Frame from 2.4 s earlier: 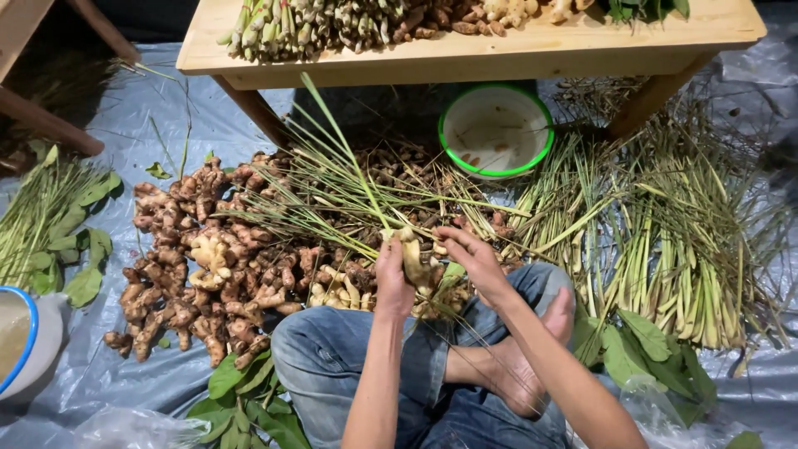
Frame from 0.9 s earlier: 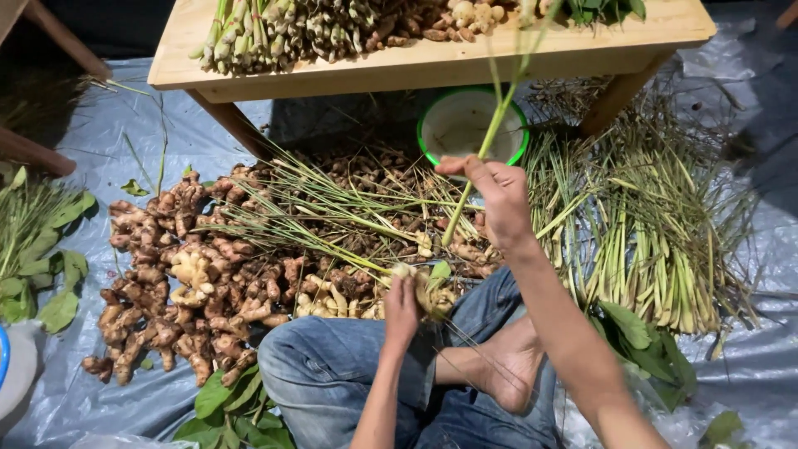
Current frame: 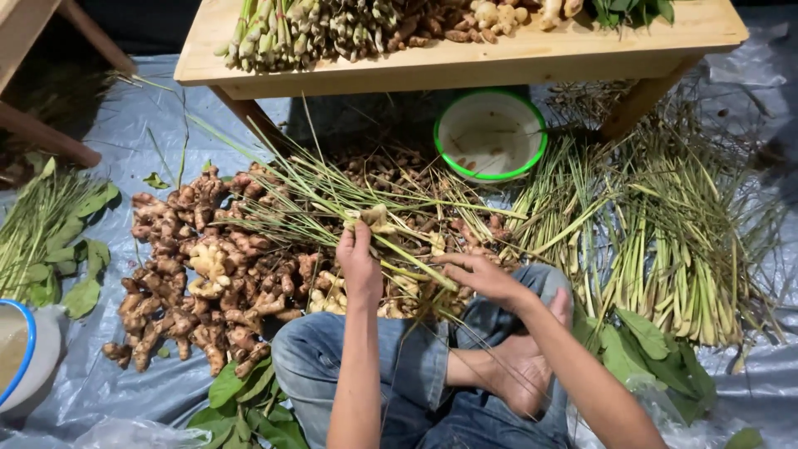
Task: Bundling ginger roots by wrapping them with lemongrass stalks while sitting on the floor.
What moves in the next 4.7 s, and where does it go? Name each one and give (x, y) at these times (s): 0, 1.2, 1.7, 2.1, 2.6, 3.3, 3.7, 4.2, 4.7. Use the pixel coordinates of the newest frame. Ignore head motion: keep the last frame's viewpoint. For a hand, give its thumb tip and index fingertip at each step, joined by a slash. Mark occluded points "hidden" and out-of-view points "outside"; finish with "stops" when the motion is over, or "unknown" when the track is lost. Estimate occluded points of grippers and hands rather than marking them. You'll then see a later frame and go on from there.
crumpled beige cloth: (372, 222) (343, 240) (360, 244) (356, 238) (337, 249) (335, 257) (351, 255) (384, 250) (401, 248)
lemongrass stalk: (387, 243) (370, 5) outside outside hidden hidden hidden hidden hidden
lemongrass stalk: hidden hidden hidden hidden (365, 252) (352, 243) (371, 205) (377, 200) (380, 224)
left hand: (358, 216)/(369, 215) (338, 244)/(340, 229) (351, 252)/(352, 249) (346, 252)/(346, 250) (322, 248)/(321, 245) (317, 259)/(319, 254) (335, 251)/(340, 248) (346, 248)/(364, 237) (370, 252)/(380, 244)
right hand: (445, 263)/(434, 259) (448, 106)/(434, 118) outside outside (379, 211)/(380, 213) (408, 268)/(411, 263) (428, 240)/(424, 236) (426, 258)/(422, 253) (421, 275)/(417, 273)

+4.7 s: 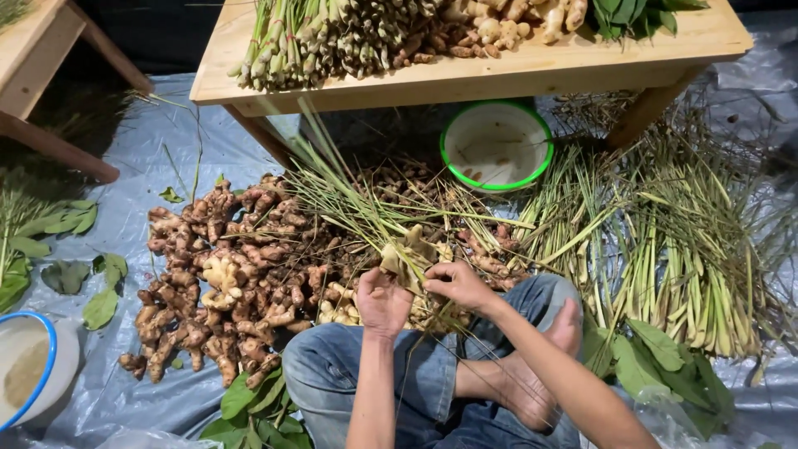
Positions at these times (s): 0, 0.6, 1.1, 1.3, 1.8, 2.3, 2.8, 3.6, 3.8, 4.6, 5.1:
crumpled beige cloth: (405, 259) (380, 257) (394, 268) (402, 258) (393, 270) (386, 260) (405, 270) (404, 267) (410, 267) (407, 264) (417, 270)
lemongrass stalk: (384, 237) (380, 234) (388, 235) (373, 242) (374, 240) (361, 245) (374, 247) (379, 240) (381, 246) (380, 244) (386, 240)
left hand: (374, 264)/(384, 256) (375, 254)/(383, 249) (381, 263)/(395, 259) (382, 253)/(401, 251) (387, 279)/(386, 265) (373, 251)/(378, 249) (396, 264)/(402, 262) (396, 262)/(391, 256) (406, 272)/(410, 263) (399, 261)/(403, 257) (413, 274)/(415, 264)
right hand: (425, 287)/(421, 284) (430, 284)/(426, 283) (419, 281)/(418, 277) (412, 286)/(411, 282) (423, 286)/(420, 287) (422, 291)/(421, 293) (419, 288)/(428, 299) (418, 286)/(431, 261) (422, 277)/(423, 271) (418, 289)/(416, 269) (423, 280)/(424, 279)

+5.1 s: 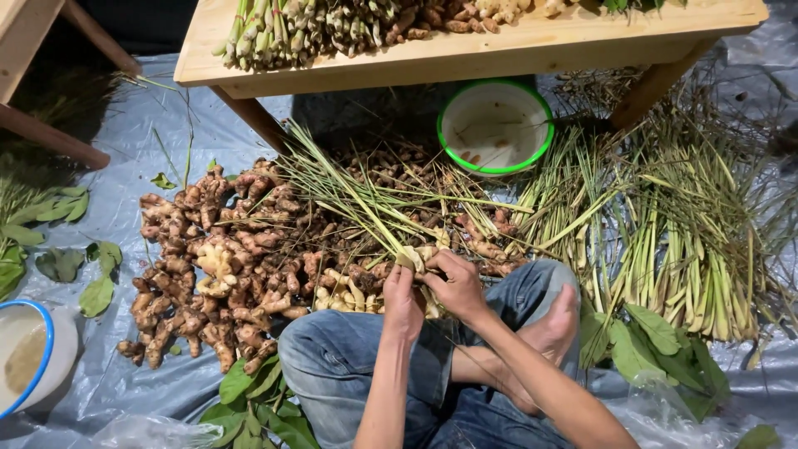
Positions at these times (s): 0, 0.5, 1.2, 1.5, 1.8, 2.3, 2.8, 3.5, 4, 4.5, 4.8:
crumpled beige cloth: (414, 259) (410, 261) (411, 263) (403, 260) (412, 265) (359, 256) (353, 254) (262, 252) (316, 246) (313, 183) (309, 114)
lemongrass stalk: (382, 229) (370, 236) (374, 240) (368, 248) (376, 249) (375, 262) (375, 266) (457, 237) (534, 86) outside outside
left hand: (410, 264)/(413, 253) (405, 257)/(402, 248) (411, 269)/(410, 258) (393, 261)/(392, 250) (406, 274)/(405, 264) (342, 254)/(335, 246) (336, 250)/(329, 243) (241, 259)/(232, 254) (274, 247)/(298, 226) (293, 179)/(304, 159) (276, 113)/(296, 92)
right hand: (420, 271)/(421, 270) (438, 265)/(432, 257) (420, 282)/(421, 273) (421, 279)/(423, 284) (418, 279)/(423, 287) (447, 286)/(447, 283) (441, 294)/(433, 285) (549, 245)/(542, 241) (559, 181)/(551, 172) outside outside

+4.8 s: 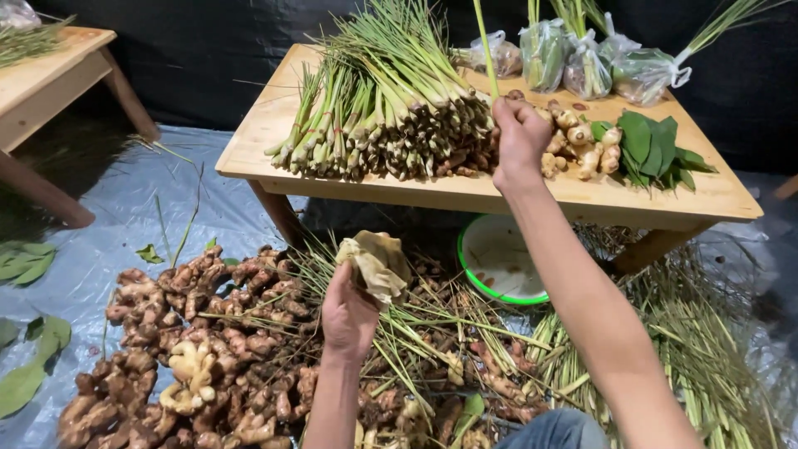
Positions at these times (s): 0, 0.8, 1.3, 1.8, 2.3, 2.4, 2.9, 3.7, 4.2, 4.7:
crumpled beige cloth: (375, 263) (382, 299) (375, 325) (377, 369) (366, 389) (368, 385) (367, 380) (392, 369) (391, 372) (380, 369)
lemongrass stalk: (485, 47) (424, 63) hidden hidden hidden hidden hidden hidden hidden hidden
lemongrass stalk: hidden hidden hidden hidden (400, 327) (400, 327) (399, 325) (392, 335) (394, 339) (381, 363)
left hand: (343, 259)/(364, 239) (360, 299)/(373, 280) (370, 319)/(372, 308) (362, 361)/(367, 354) (355, 375)/(357, 374) (356, 372)/(357, 371) (359, 367)/(357, 366) (375, 364)/(376, 360) (362, 355)/(380, 348) (368, 364)/(371, 365)
right hand: (502, 99)/(501, 112) (436, 92)/(447, 69) (441, 110)/(457, 77) (458, 301)/(449, 281) (451, 360)/(443, 353) (448, 360)/(441, 353) (442, 363)/(440, 352) (435, 379)/(431, 369) (445, 391)/(443, 379) (422, 414)/(421, 404)

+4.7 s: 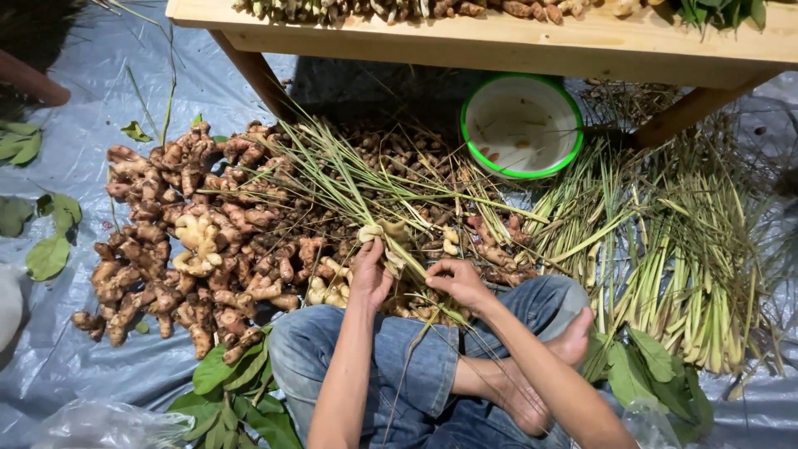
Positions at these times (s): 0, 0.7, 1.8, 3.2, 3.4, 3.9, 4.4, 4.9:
crumpled beige cloth: (387, 244) (385, 248) (400, 253) (423, 260) (409, 260) (399, 244) (377, 246) (325, 240)
lemongrass stalk: (387, 238) (382, 242) (381, 235) (474, 172) (458, 185) (386, 236) (379, 251) (399, 265)
left hand: (375, 239)/(378, 240) (379, 236)/(382, 246) (395, 242)/(397, 242) (427, 266)/(430, 270) (405, 243)/(408, 255) (396, 247)/(397, 239) (363, 237)/(371, 240) (301, 227)/(318, 232)
right hand: (427, 284)/(426, 275) (420, 280)/(417, 275) (426, 276)/(423, 284) (446, 209)/(448, 228) (441, 225)/(448, 238) (410, 281)/(418, 277) (428, 294)/(443, 309) (465, 297)/(470, 304)

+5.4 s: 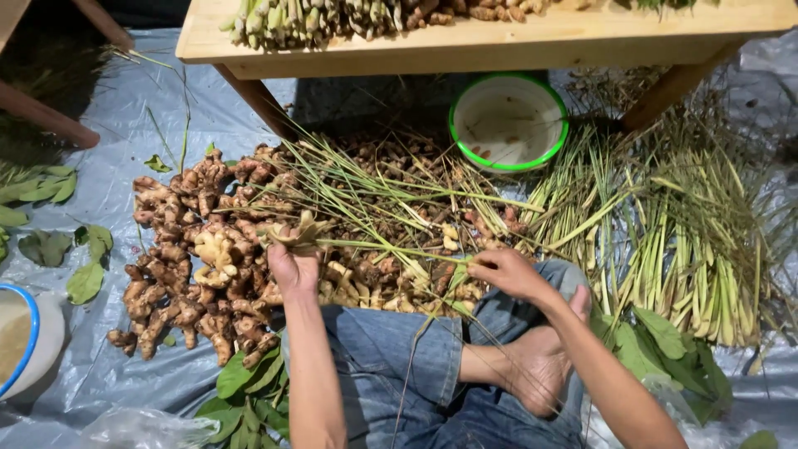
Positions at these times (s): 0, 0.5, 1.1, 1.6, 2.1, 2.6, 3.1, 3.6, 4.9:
crumpled beige cloth: (294, 236) (273, 238) (317, 229) (335, 223) (335, 224) (335, 228) (339, 226) (338, 227) (367, 256)
lemongrass stalk: (387, 247) (430, 227) outside outside outside outside hidden hidden hidden
left hand: (281, 224)/(285, 239) (265, 233)/(265, 233) (288, 225)/(297, 216) (311, 221)/(326, 212) (313, 224)/(325, 212) (315, 230)/(326, 218) (317, 226)/(328, 215) (316, 224)/(327, 216) (356, 252)/(362, 247)
right hand: (471, 272)/(471, 273) (523, 239)/(515, 239) outside outside outside outside outside outside (426, 279)/(427, 269)

